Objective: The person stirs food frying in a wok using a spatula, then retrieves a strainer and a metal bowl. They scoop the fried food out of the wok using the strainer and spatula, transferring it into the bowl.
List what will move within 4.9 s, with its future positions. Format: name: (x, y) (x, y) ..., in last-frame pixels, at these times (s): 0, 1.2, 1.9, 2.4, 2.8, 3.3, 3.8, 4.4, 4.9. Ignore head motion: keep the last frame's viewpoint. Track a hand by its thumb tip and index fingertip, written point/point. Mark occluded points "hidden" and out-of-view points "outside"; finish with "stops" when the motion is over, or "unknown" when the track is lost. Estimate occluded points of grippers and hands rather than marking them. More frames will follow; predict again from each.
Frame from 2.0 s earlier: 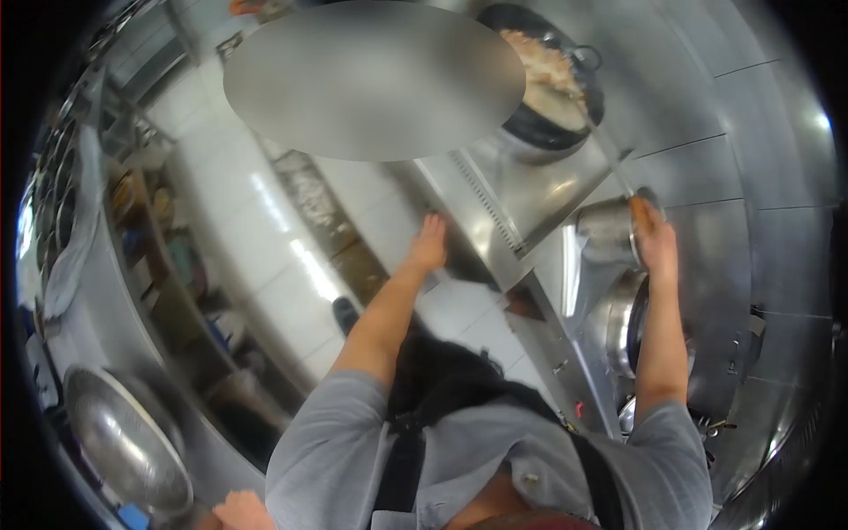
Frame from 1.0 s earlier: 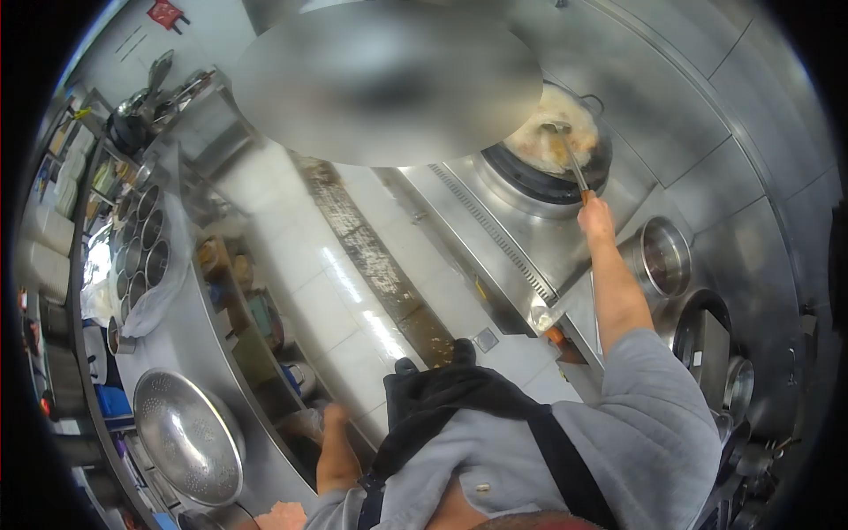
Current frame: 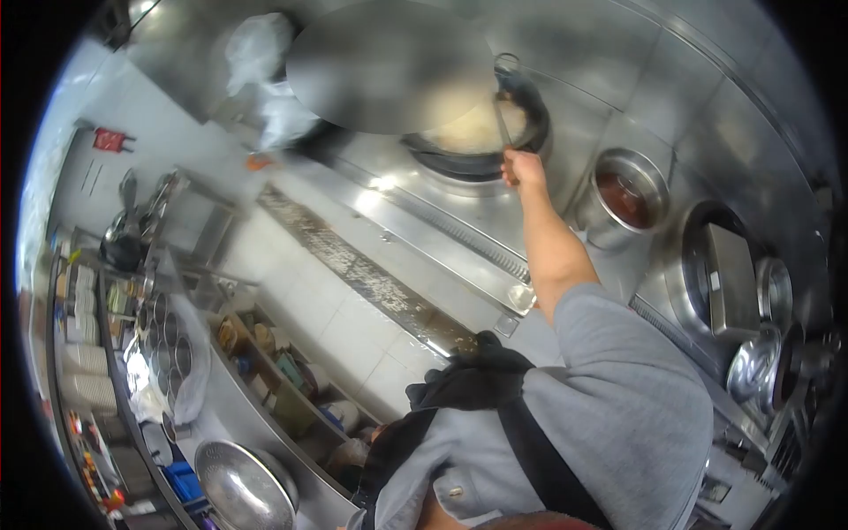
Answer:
long metal spatula with wooden handle: (504, 130) (471, 202) (465, 145) (456, 133) (456, 133) (492, 123) (468, 106) (439, 160) (469, 181)
left hand: (400, 421)/(398, 418) (380, 415)/(378, 407) (354, 277)/(352, 276) (406, 186)/(404, 186) (379, 156)/(377, 158) (341, 205)/(340, 207) (378, 392)/(381, 401) (362, 398)/(364, 394) (371, 410)/(373, 411)
right hand: (506, 146)/(503, 154) (540, 218)/(537, 202) (518, 191)/(524, 171) (568, 244)/(578, 232) (556, 221)/(562, 207) (536, 178)/(538, 158) (501, 137)/(505, 124) (520, 195)/(516, 177) (549, 218)/(550, 200)

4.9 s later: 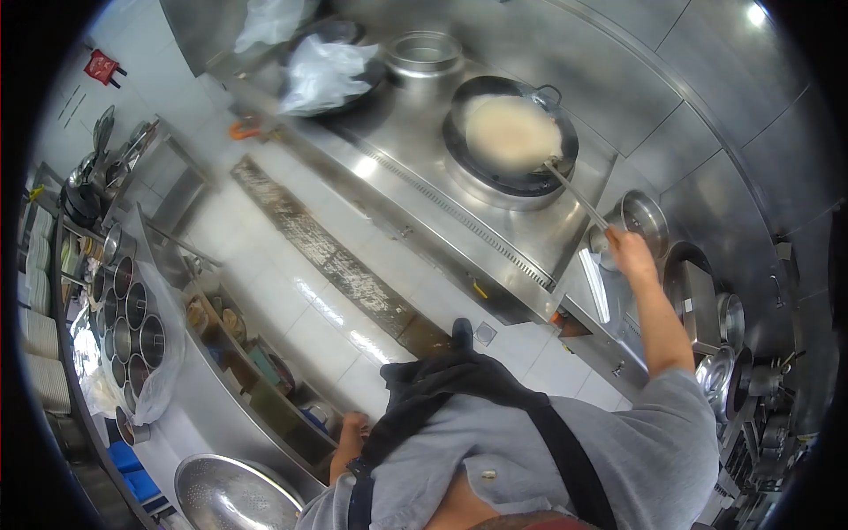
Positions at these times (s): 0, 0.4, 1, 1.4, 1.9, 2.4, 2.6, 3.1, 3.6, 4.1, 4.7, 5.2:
long metal spatula with wooden handle: (580, 199) (551, 165) (587, 144) (553, 163) (560, 181) (593, 209) (595, 226) (602, 244) (598, 254) (597, 252) (606, 243) (608, 247)
left hand: (367, 413)/(368, 414) (374, 392)/(375, 389) (386, 394)/(385, 387) (386, 385)/(384, 380) (372, 407)/(375, 408) (373, 401)/(374, 396) (366, 405)/(368, 402) stops
right hand: (613, 239)/(613, 225) (563, 201)/(566, 192) (596, 191)/(600, 180) (554, 185)/(548, 189) (564, 214)/(562, 201) (600, 258)/(603, 240) (602, 275)/(605, 257) (617, 300)/(620, 280) (616, 306)/(618, 286) (618, 306)/(621, 285) (623, 292)/(626, 271) (624, 298)/(629, 277)

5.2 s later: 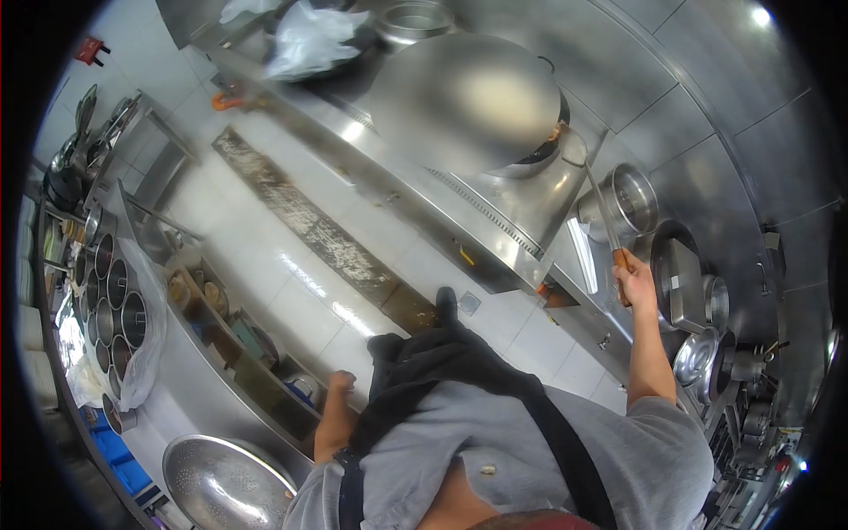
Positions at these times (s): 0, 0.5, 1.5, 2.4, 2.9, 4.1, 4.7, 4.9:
long metal spatula with wooden handle: (603, 212) (607, 215) (558, 112) (535, 112) (596, 165) (538, 95) (503, 141) (503, 141)
left hand: (352, 378)/(353, 375) (354, 376)/(355, 374) (358, 372)/(357, 374) (367, 363)/(367, 361) (363, 378)/(362, 376) (355, 349)/(357, 352) (324, 514)/(322, 497) outside
right hand: (616, 267)/(621, 246) (621, 273)/(629, 251) (574, 154)/(573, 142) (562, 162)/(560, 140) (631, 220)/(629, 197) (556, 138)/(556, 125) (469, 163)/(463, 146) (401, 197)/(385, 183)

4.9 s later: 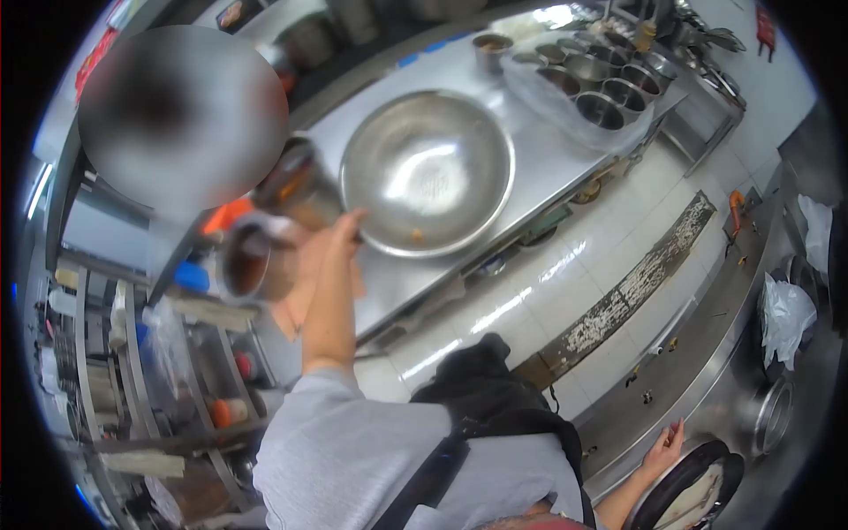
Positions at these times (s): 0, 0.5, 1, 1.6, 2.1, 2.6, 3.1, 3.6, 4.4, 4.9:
long metal spatula with wooden handle: (682, 510) (682, 510) (680, 528) outside outside (709, 501) (730, 483) (730, 477) (683, 516) (740, 478)
large perforated metal bowl: (428, 172) (517, 188) (721, 343) (748, 390) (740, 401) (750, 401) (751, 402) (749, 404) (742, 400) (742, 400)
left hand: (364, 206)/(368, 207) (445, 223)/(446, 210) (694, 310)/(694, 303) (749, 361)/(750, 355) (750, 362)/(752, 350) (766, 370)/(764, 367) (764, 368)/(763, 363) (764, 371)/(762, 366) (747, 357)/(741, 357) (622, 279)/(610, 277)
right hand: (669, 430)/(683, 417) (661, 503)/(672, 501) outside outside outside (671, 498)/(666, 510) (687, 480)/(683, 493) (689, 471)/(685, 485) (638, 518)/(648, 522) (747, 402)/(752, 400)

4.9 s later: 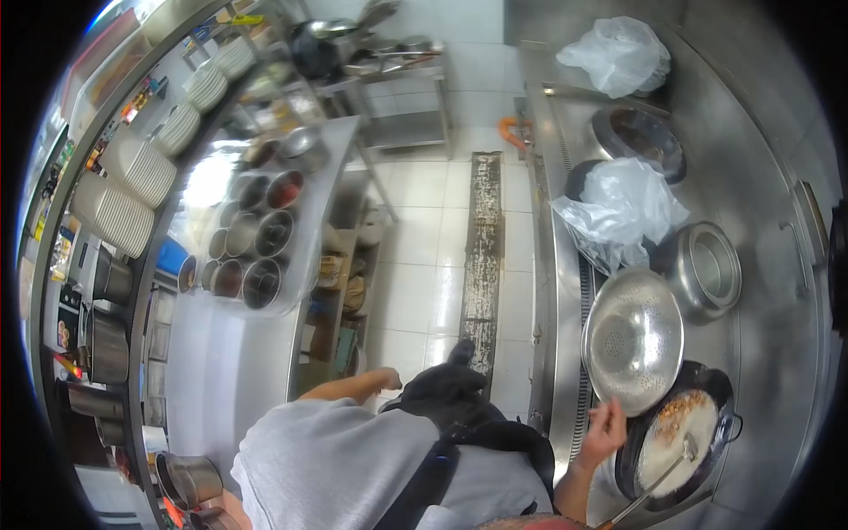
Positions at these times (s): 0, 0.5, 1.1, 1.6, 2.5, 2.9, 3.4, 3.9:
long-handled wire mesh strainer: hidden (375, 5) (375, 5) (375, 5) outside outside outside outside
left hand: (399, 380)/(392, 384) (402, 271)/(402, 275) (416, 151)/(413, 154) (408, 90)/(407, 97) outside outside outside outside
right hand: (605, 406)/(613, 395) (505, 223)/(503, 215) (514, 134)/(512, 136) (461, 51)/(464, 56) (434, 52)/(438, 54) (432, 53)/(437, 55) (413, 11)/(416, 3) (416, 37)/(416, 37)

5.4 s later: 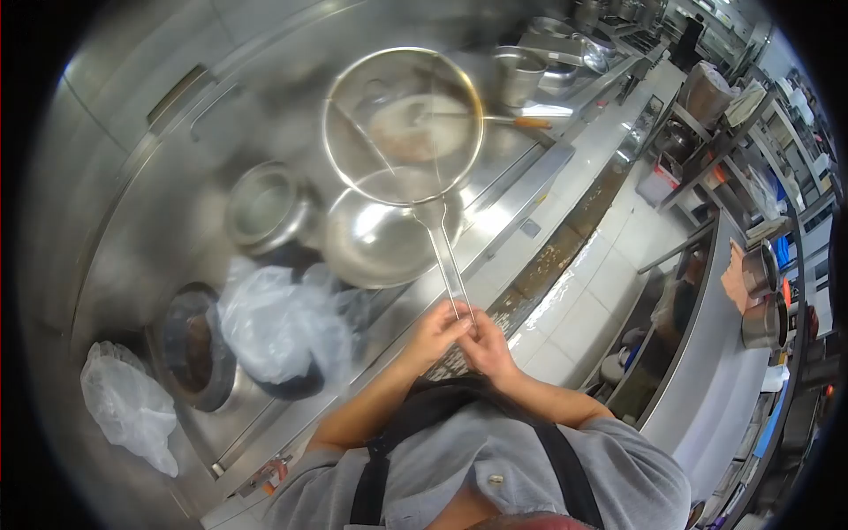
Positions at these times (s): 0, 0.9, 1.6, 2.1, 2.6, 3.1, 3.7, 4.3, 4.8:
long metal spatula with wooden handle: (488, 119) (488, 119) (468, 121) (458, 146) (457, 148) (470, 134) (483, 158) (474, 241) (479, 238)
long-handled wire mesh strainer: (407, 136) (558, 44) (445, 58) (452, 98) (446, 103) (461, 89) (443, 96) (418, 154) (424, 160)
batch of fried food pieces: (415, 140) (415, 140) (415, 140) (415, 140) (416, 133) (438, 109) (443, 102) (470, 170) (470, 170)
left hand: (468, 319)/(470, 307) (530, 121)/(525, 128) (511, 118)/(487, 121) (505, 142)/(474, 151) (508, 147)/(475, 158) (526, 141)/(489, 147) (547, 161)/(507, 164) (519, 246)/(499, 235) (517, 246)/(505, 228)
right hand: (458, 327)/(458, 312) (595, 143)/(593, 138) (515, 91)/(505, 83) (514, 124)/(500, 124) (503, 132)/(491, 134) (520, 122)/(508, 124) (524, 126)/(508, 126) (518, 156)/(498, 151) (517, 162)/(499, 156)

